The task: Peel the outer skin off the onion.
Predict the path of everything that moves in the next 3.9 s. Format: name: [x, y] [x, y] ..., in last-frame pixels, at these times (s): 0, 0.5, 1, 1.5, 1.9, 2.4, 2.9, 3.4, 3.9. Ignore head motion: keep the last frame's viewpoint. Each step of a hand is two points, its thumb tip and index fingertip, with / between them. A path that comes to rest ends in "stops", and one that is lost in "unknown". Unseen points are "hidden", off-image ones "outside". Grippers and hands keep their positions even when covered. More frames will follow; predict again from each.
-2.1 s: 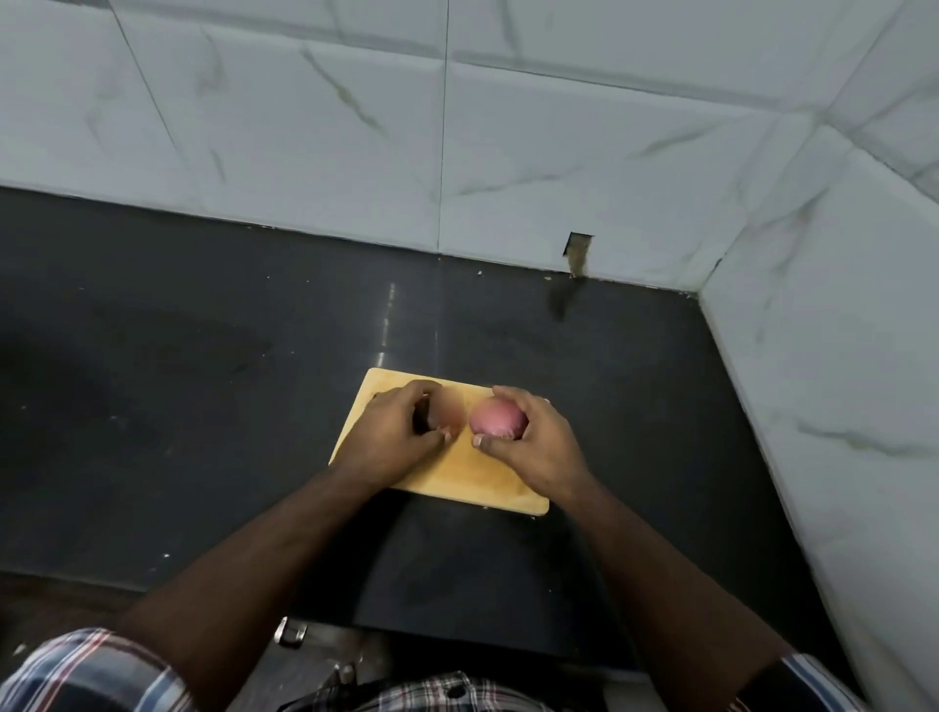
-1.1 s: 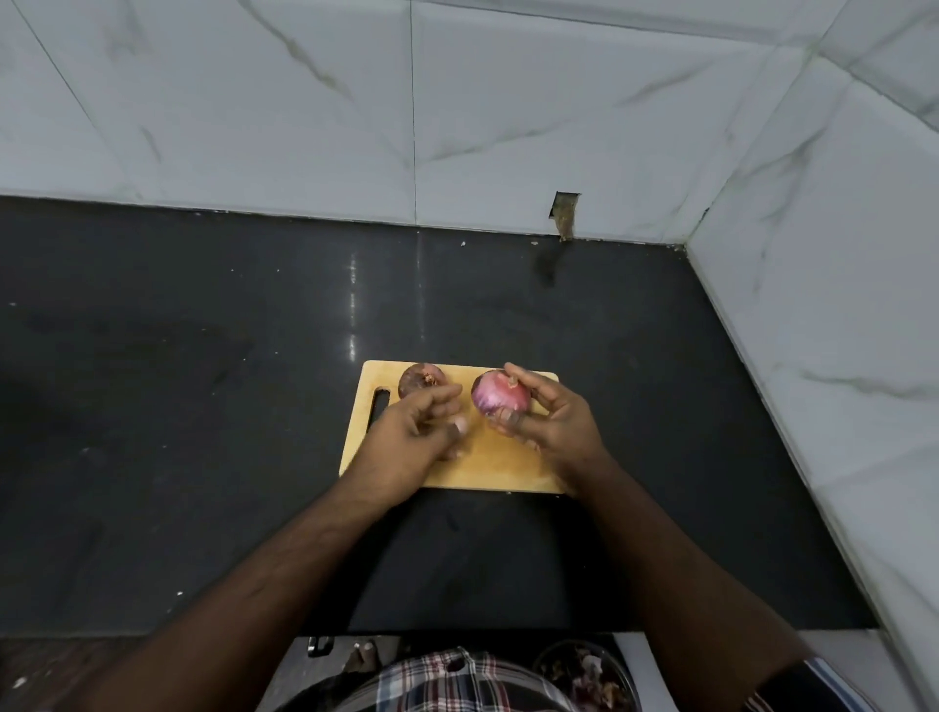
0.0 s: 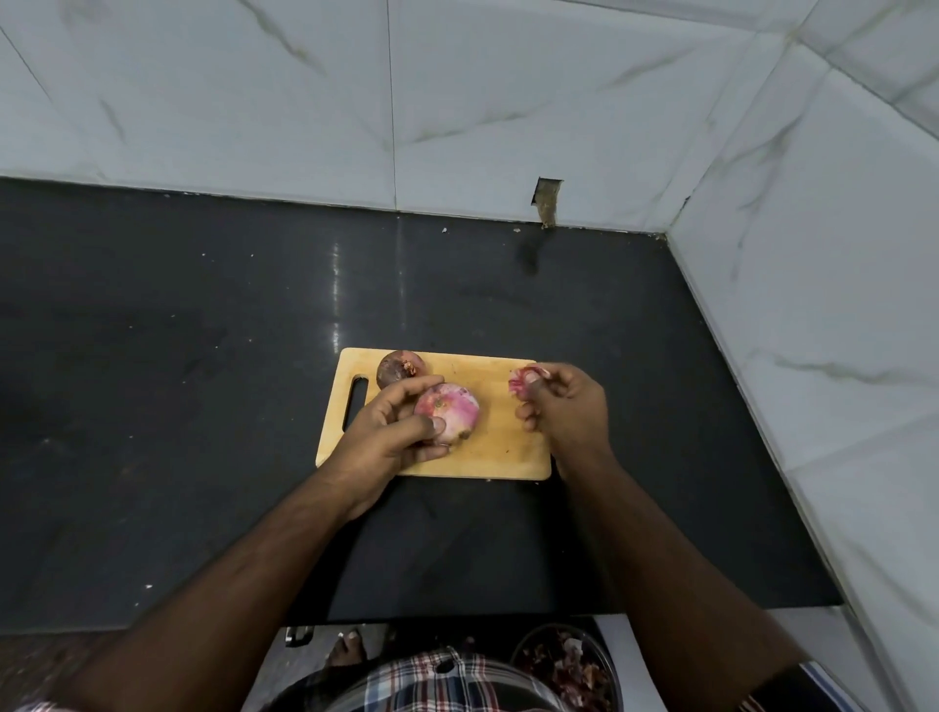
pink-purple onion: [448, 413] [446, 411] [446, 411] [443, 427] [443, 447] [432, 459] [441, 471] [429, 492] [430, 459]
large pink piece of onion skin: [525, 382] [513, 411] [522, 408] [507, 463] [495, 497] [479, 521] stops
left hand: [444, 428]/[445, 384] [439, 421]/[441, 383] [443, 426]/[444, 380] [452, 445]/[443, 396] [462, 466]/[442, 409] [440, 480]/[430, 424] [427, 482]/[433, 439] [415, 518]/[426, 451] [423, 472]/[427, 428]
right hand: [530, 377]/[525, 378] [539, 435]/[510, 402] [520, 425]/[518, 391] [539, 467]/[512, 471] [535, 490]/[509, 497] [532, 478]/[516, 452] [445, 484]/[448, 436] [442, 497]/[444, 460] [480, 475]/[471, 436]

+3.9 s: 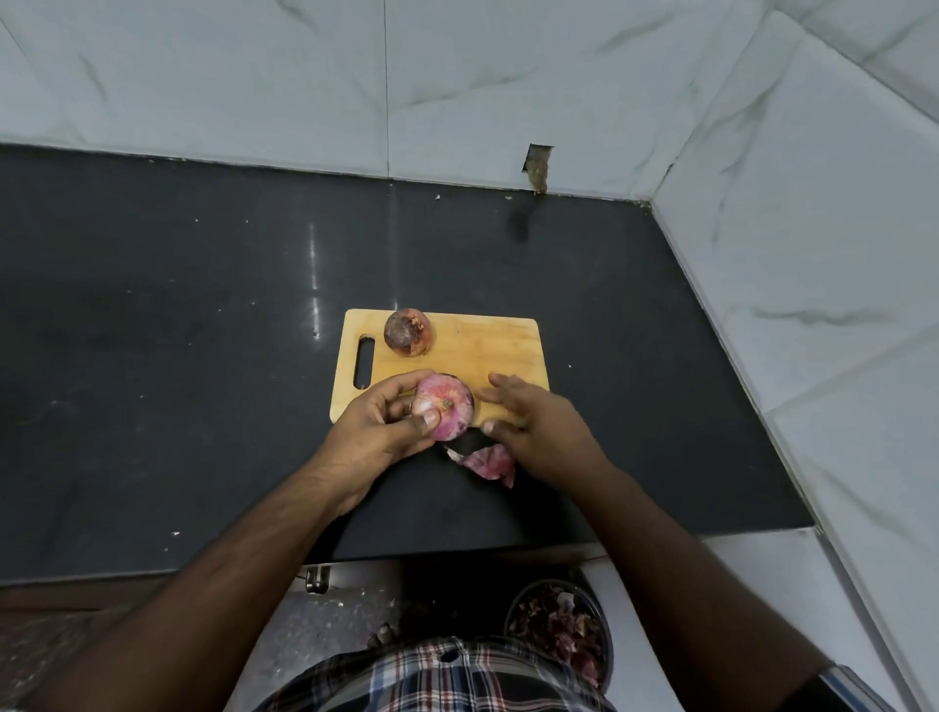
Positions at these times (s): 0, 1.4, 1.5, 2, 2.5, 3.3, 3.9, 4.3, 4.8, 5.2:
pink-purple onion: [443, 407] [425, 399] [423, 401] [443, 422] [441, 429] [441, 417] [416, 407] [438, 418] [442, 429] [438, 419]
large pink piece of onion skin: [487, 462] [493, 437] [495, 433] hidden hidden hidden [476, 440] stops
left hand: [438, 418]/[438, 379] [415, 405]/[426, 374] [413, 405]/[426, 373] [435, 427]/[442, 399] [426, 434]/[440, 397] [446, 428]/[443, 389] [405, 417]/[421, 382] [428, 427]/[432, 378] [431, 449]/[436, 396] [422, 432]/[430, 383]
right hand: [489, 422]/[479, 387] [513, 456]/[494, 423] [510, 477]/[493, 417] [441, 441]/[441, 383] [456, 438]/[442, 396] [475, 402]/[471, 401] [511, 419]/[504, 412] [465, 401]/[471, 364] [472, 398]/[459, 405] [483, 402]/[476, 389]

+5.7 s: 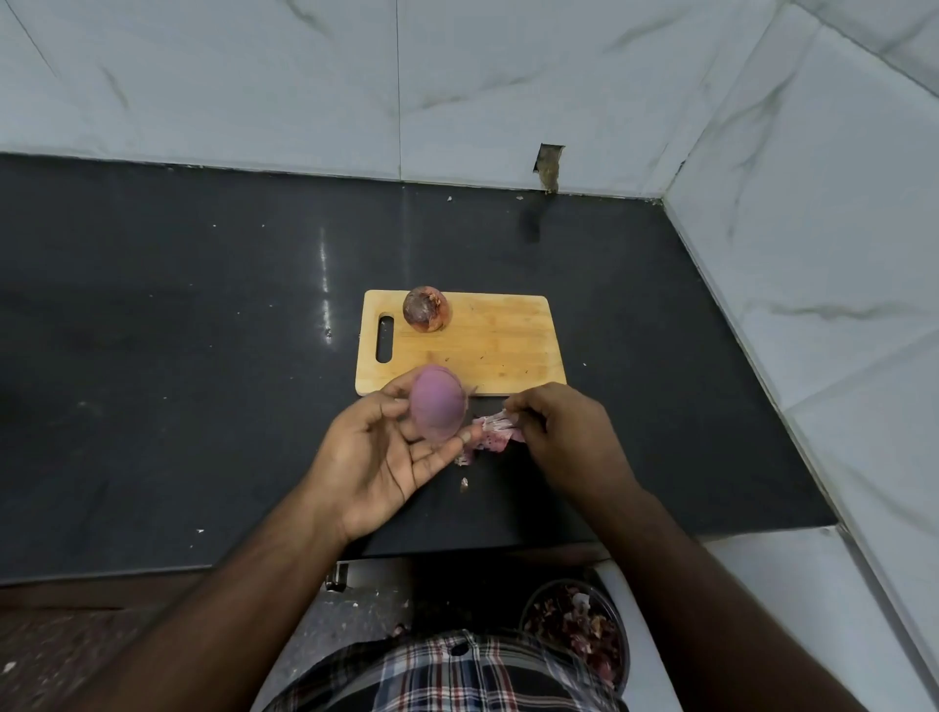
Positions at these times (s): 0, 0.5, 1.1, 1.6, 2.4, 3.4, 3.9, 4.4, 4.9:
pink-purple onion: [437, 402] [446, 397] [454, 398] [461, 409] [458, 413] [444, 404] stops
left hand: [419, 407]/[448, 372] [427, 390]/[456, 391] [440, 381]/[458, 371] [447, 405]/[459, 374] [449, 398]/[460, 384] [451, 426]/[438, 374] [451, 422]/[439, 372] [449, 427]/[437, 372] [453, 439]/[439, 377]
right hand: [520, 411]/[507, 401] [474, 402]/[470, 376] [452, 432]/[454, 355] [469, 432]/[465, 375] [475, 419]/[470, 377] [453, 397]/[458, 368] [449, 397]/[454, 368] [471, 380]/[458, 376] [474, 392]/[466, 387]

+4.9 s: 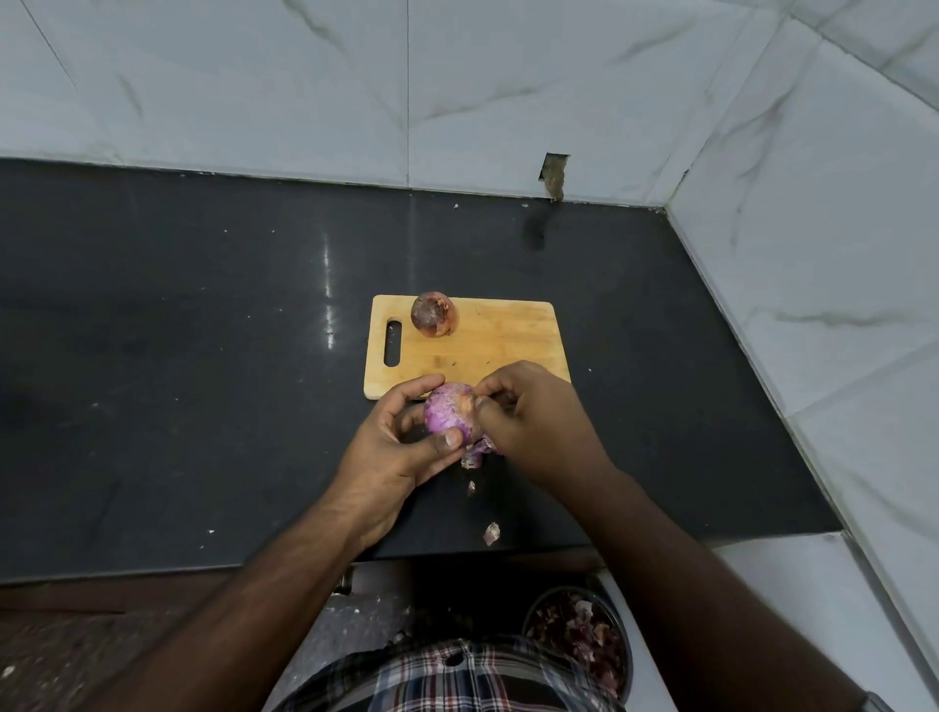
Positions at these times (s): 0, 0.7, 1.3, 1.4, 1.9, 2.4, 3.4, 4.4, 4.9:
left hand: [462, 442]/[448, 382] [452, 431]/[451, 376] [456, 430]/[454, 382] [457, 428]/[455, 382] [458, 429]/[456, 385] [457, 424]/[452, 379] [462, 422]/[452, 373] [458, 411]/[452, 364] [464, 422]/[453, 371]
right hand: [482, 396]/[475, 392] [510, 388]/[510, 394] [478, 415]/[479, 390] [481, 413]/[482, 391] [486, 417]/[483, 398] [482, 415]/[485, 396] [483, 415]/[485, 394] [494, 400]/[483, 387] [488, 399]/[482, 388]

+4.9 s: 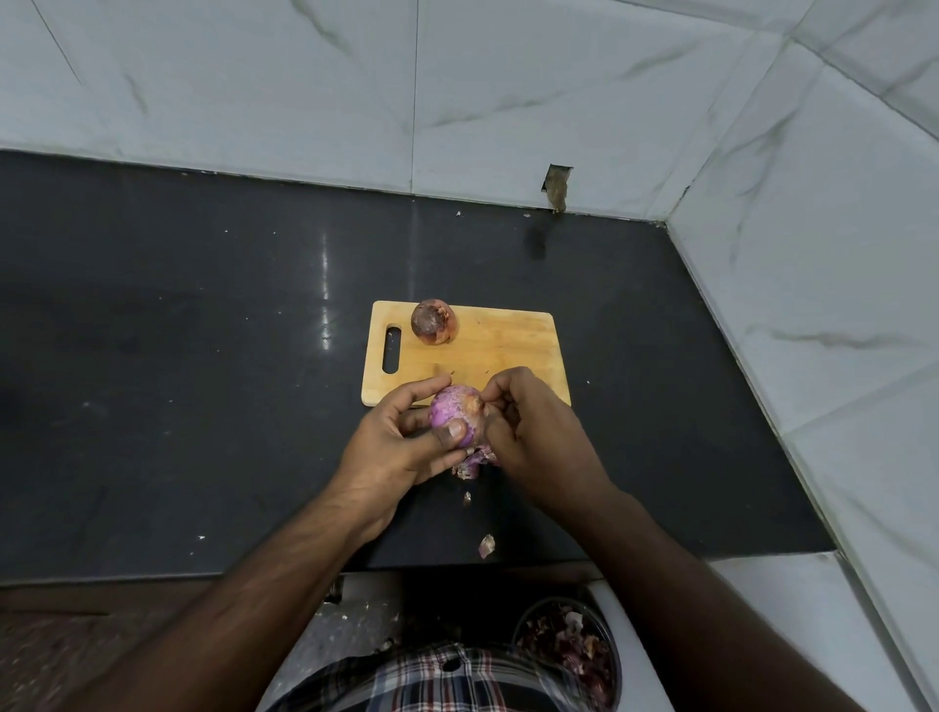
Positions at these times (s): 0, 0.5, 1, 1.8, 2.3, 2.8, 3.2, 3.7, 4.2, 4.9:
left hand: [463, 433]/[453, 380] [470, 440]/[457, 382] [468, 433]/[456, 382] [466, 431]/[448, 377] [481, 442]/[452, 382] [470, 444]/[450, 388] [468, 441]/[447, 387] [454, 428]/[439, 387] [461, 431]/[447, 388] [444, 415]/[430, 380]
right hand: [488, 410]/[483, 399] [492, 422]/[485, 409] [491, 416]/[499, 402] [485, 419]/[495, 398] [481, 428]/[490, 406] [484, 420]/[486, 388] [486, 438]/[480, 414] [500, 428]/[489, 399] [477, 438]/[465, 407] [485, 447]/[473, 431]

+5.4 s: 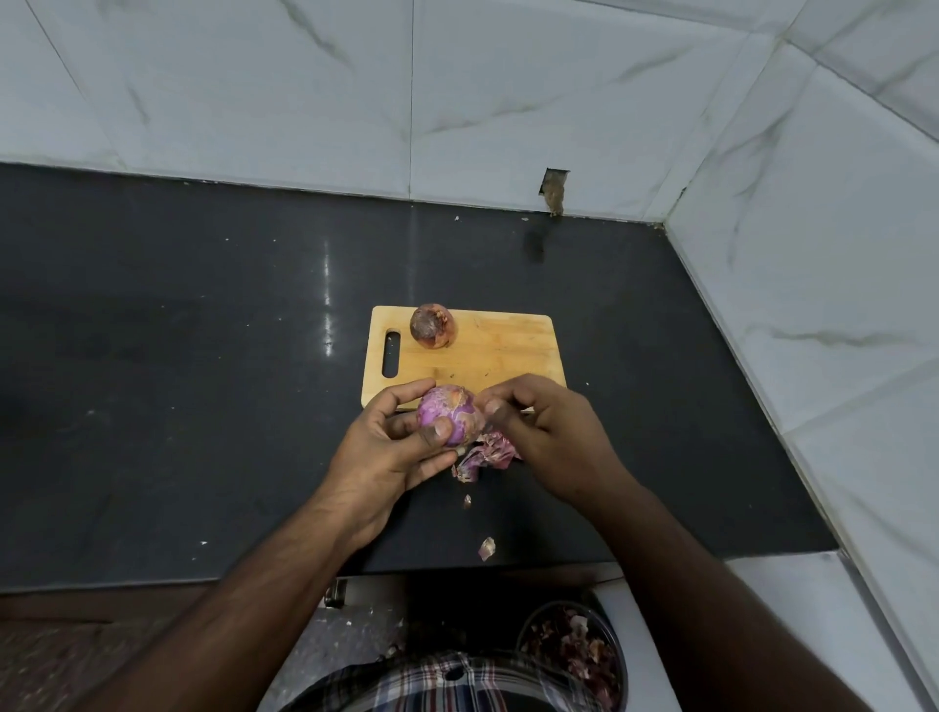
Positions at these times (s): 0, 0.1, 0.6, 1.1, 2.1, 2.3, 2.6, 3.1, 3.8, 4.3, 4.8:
left hand: [451, 427]/[438, 386] [450, 427]/[438, 385] [453, 429]/[441, 384] [458, 434]/[441, 386] [460, 437]/[444, 390] [460, 433]/[444, 390] [461, 435]/[444, 390] [461, 440]/[444, 391] [460, 442]/[443, 391] [452, 431]/[436, 392] [432, 414]/[424, 387]
right hand: [489, 403]/[477, 401] [488, 409]/[477, 403] [470, 441]/[464, 406] [468, 443]/[472, 409] [475, 445]/[472, 417] [474, 442]/[475, 417] [477, 443]/[475, 420] [480, 432]/[475, 411] [476, 429]/[467, 405] [475, 435]/[461, 423] [508, 437]/[488, 429]

